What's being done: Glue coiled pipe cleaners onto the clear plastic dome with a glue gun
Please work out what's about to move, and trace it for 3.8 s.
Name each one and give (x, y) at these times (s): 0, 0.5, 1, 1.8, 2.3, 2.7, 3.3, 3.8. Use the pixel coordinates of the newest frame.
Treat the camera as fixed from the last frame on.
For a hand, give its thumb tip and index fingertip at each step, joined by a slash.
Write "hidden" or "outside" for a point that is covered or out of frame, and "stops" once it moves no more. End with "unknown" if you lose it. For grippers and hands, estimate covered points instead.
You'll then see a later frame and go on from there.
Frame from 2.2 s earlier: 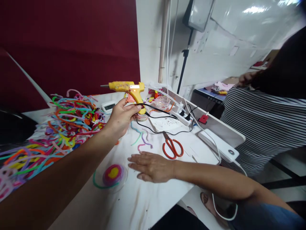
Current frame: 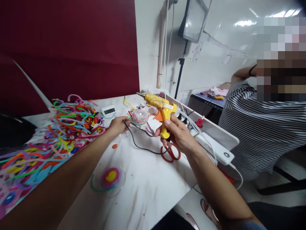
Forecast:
yellow hot glue gun: (163, 107) (139, 131) (137, 142) (137, 139) (143, 135) (142, 136) stops
left hand: (132, 123)/(133, 123) (116, 142)/(117, 139) (126, 143)/(126, 143) (136, 125)/(137, 125) (122, 130)/(123, 130) (118, 121)/(117, 118) (117, 123)/(116, 121) (119, 120)/(118, 119)
right hand: (164, 121)/(164, 124) (137, 150)/(141, 145) (133, 161)/(136, 153) (132, 157)/(132, 153) (136, 152)/(137, 149) (136, 153)/(135, 152) stops

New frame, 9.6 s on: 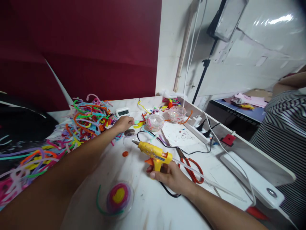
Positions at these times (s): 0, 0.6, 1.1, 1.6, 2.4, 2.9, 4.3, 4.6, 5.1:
small yellow pipe cleaner piece: (139, 125) (138, 118) hidden hidden (131, 123) stops
left hand: (135, 124)/(134, 121) (136, 123)/(135, 120) (140, 125)/(138, 122) (141, 124)/(139, 121) (154, 105)/(153, 110) (133, 147)/(138, 136) (126, 150)/(129, 149) (131, 154)/(134, 156) (107, 138)/(112, 135)

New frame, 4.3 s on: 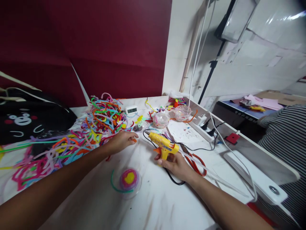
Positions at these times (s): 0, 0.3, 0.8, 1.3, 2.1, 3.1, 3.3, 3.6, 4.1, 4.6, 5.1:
yellow hot glue gun: (164, 144) (164, 144) (164, 144) (164, 145) (162, 146) (164, 146) (164, 145) (165, 145) (162, 150) (164, 147) (170, 140)
clear plastic dome with coiled pipe cleaners: (129, 180) (129, 180) (129, 180) (129, 180) (130, 181) (134, 160) (133, 161) (134, 160) (131, 170) (131, 167) (133, 171)
left hand: (135, 142)/(137, 141) (140, 145)/(142, 147) (119, 131)/(122, 129) (127, 133)/(129, 128) (124, 180)/(125, 163) (136, 170)/(137, 149) (137, 168)/(130, 152) (141, 165)/(137, 156) (136, 178)/(128, 158) (131, 176)/(132, 150) (155, 157)/(155, 157)
right hand: (158, 161)/(157, 158) (158, 161)/(157, 158) (157, 162)/(157, 159) (157, 162)/(157, 158) (157, 166)/(159, 161) (161, 164)/(163, 157) (160, 163)/(163, 158) (160, 162)/(162, 156) (158, 167)/(160, 161) (160, 164)/(162, 158) (164, 156)/(168, 156)

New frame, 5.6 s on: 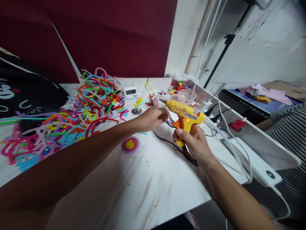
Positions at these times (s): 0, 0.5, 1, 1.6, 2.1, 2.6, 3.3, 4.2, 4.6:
yellow hot glue gun: (185, 114) (176, 120) (164, 130) (163, 136) (163, 139) stops
clear plastic dome with coiled pipe cleaners: (131, 146) (130, 145) (128, 146) (124, 144) (121, 146) (122, 146) (123, 147) stops
left hand: (160, 122)/(165, 121) (137, 142)/(134, 132) (135, 153)/(131, 139) (132, 150)/(129, 132) (132, 150)/(129, 132) (131, 151)/(128, 136) (132, 151)/(129, 140) stops
right hand: (176, 129)/(178, 130) (169, 135)/(172, 136) (159, 145)/(164, 147) (160, 150)/(159, 150) (160, 155)/(156, 150) (160, 159)/(156, 150) (160, 158)/(157, 154) stops

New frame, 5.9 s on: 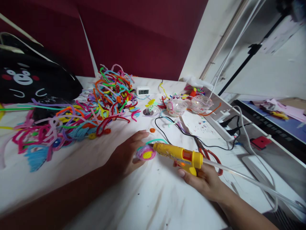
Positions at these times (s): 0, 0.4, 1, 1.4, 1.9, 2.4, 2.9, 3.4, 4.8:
yellow hot glue gun: (180, 155) (182, 153) (183, 151) (183, 152) (184, 151) (185, 151) (185, 151) (185, 153) (183, 143)
left hand: (145, 155)/(147, 147) (145, 156)/(145, 143) (144, 154)/(142, 141) (146, 156)/(145, 144) (146, 156)/(144, 143) (145, 156)/(141, 141) (145, 158)/(142, 143) (145, 158)/(144, 145) (146, 158)/(141, 142)
right hand: (179, 172)/(175, 169) (180, 170)/(176, 168) (182, 169)/(179, 168) (182, 170)/(178, 168) (182, 170)/(179, 167) (183, 170)/(180, 167) (183, 170)/(180, 168) (183, 171)/(181, 172) (181, 157)/(179, 158)

